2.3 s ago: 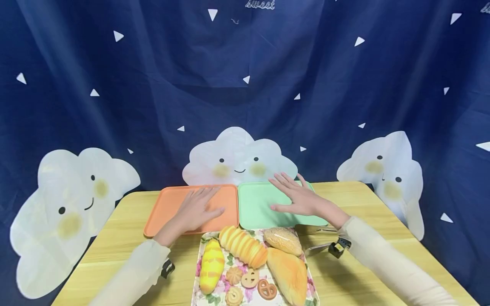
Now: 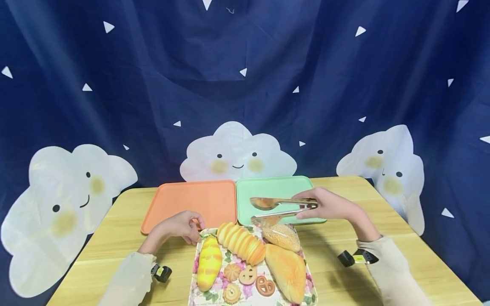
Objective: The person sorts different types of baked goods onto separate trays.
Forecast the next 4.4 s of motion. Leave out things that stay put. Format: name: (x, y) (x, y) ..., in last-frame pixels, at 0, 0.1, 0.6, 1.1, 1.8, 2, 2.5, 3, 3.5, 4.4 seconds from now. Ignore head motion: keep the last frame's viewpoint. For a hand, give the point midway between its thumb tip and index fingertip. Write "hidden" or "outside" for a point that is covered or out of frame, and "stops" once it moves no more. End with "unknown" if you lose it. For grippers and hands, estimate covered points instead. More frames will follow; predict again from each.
metal tongs: (283, 207) (274, 210) (260, 225) (257, 230) (271, 198) (280, 183) (275, 182) (267, 185) stops
orange striped ridged bread: (241, 243) (241, 243) (241, 243) (241, 243) (246, 205) (254, 185) (254, 182) (252, 188) (249, 193) (251, 196)
right hand: (294, 213) (285, 215) (274, 225) (278, 231) (284, 207) (291, 195) (285, 194) (281, 195) (276, 197) (279, 193)

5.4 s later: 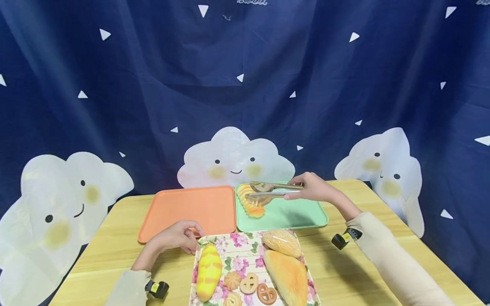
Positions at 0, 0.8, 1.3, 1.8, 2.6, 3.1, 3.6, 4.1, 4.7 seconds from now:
metal tongs: (274, 191) (295, 215) (296, 221) (299, 225) (295, 214) (293, 185) (292, 177) (286, 179) (278, 184)
oval seeded bread roll: (282, 243) (282, 243) (282, 243) (282, 244) (278, 229) (271, 193) (272, 181) (270, 183) (265, 192)
right hand: (286, 193) (308, 218) (312, 223) (314, 227) (313, 216) (310, 194) (304, 190) (299, 194) (290, 194)

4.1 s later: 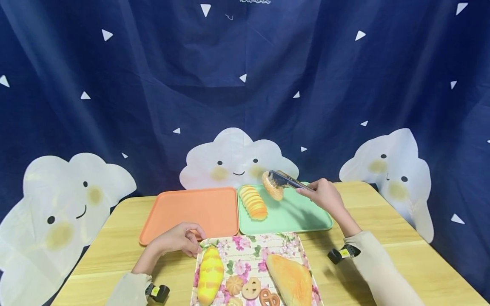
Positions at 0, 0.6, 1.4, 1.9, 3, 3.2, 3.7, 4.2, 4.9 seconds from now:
metal tongs: (289, 181) (281, 186) (279, 188) (281, 183) (245, 209) (240, 219) (228, 236) (220, 249) (226, 244)
oval seeded bread roll: (273, 185) (267, 194) stops
right hand: (302, 196) (294, 196) (292, 198) (296, 194) (258, 209) (251, 213) (239, 226) (231, 235) (237, 234)

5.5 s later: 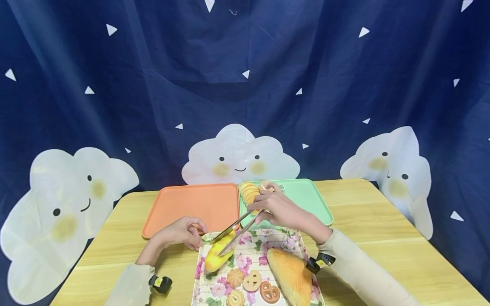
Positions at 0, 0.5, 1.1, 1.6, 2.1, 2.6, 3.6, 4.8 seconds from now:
metal tongs: (237, 229) (247, 216) (275, 186) (299, 170) (312, 170) (311, 177) (314, 181) (305, 175)
yellow striped long bread: (220, 252) (227, 237) (251, 195) (273, 174) (288, 171) (288, 178) (293, 185) (291, 185)
right hand: (250, 220) (260, 209) (290, 182) (314, 170) (324, 170) (322, 177) (322, 181) (316, 179)

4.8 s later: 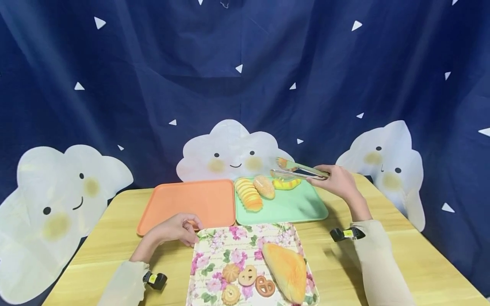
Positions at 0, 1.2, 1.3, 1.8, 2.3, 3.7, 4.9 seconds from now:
metal tongs: (300, 171) (299, 230) (297, 233) (291, 227) (293, 203) (325, 181) (316, 189)
triangular golden bread: (286, 270) (286, 270) (286, 270) (280, 264) (271, 232) (304, 195) (295, 204)
right hand: (311, 174) (314, 226) (311, 228) (306, 223) (306, 204) (340, 186) (333, 194)

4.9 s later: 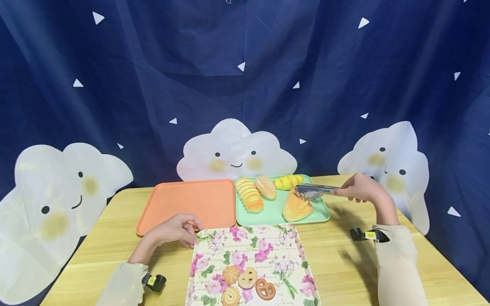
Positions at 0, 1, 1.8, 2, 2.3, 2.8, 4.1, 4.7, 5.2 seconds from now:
metal tongs: (318, 190) (290, 182) (245, 241) (244, 246) (243, 252) (242, 244) (243, 243) (248, 224) (248, 206)
swirl butter cookie: (231, 275) (231, 275) (231, 275) (231, 275) (231, 275) (227, 266) (225, 256) (226, 233) (226, 211)
right hand: (336, 196) (303, 185) (259, 236) (257, 240) (255, 245) (253, 242) (258, 243) (260, 226) (259, 205)

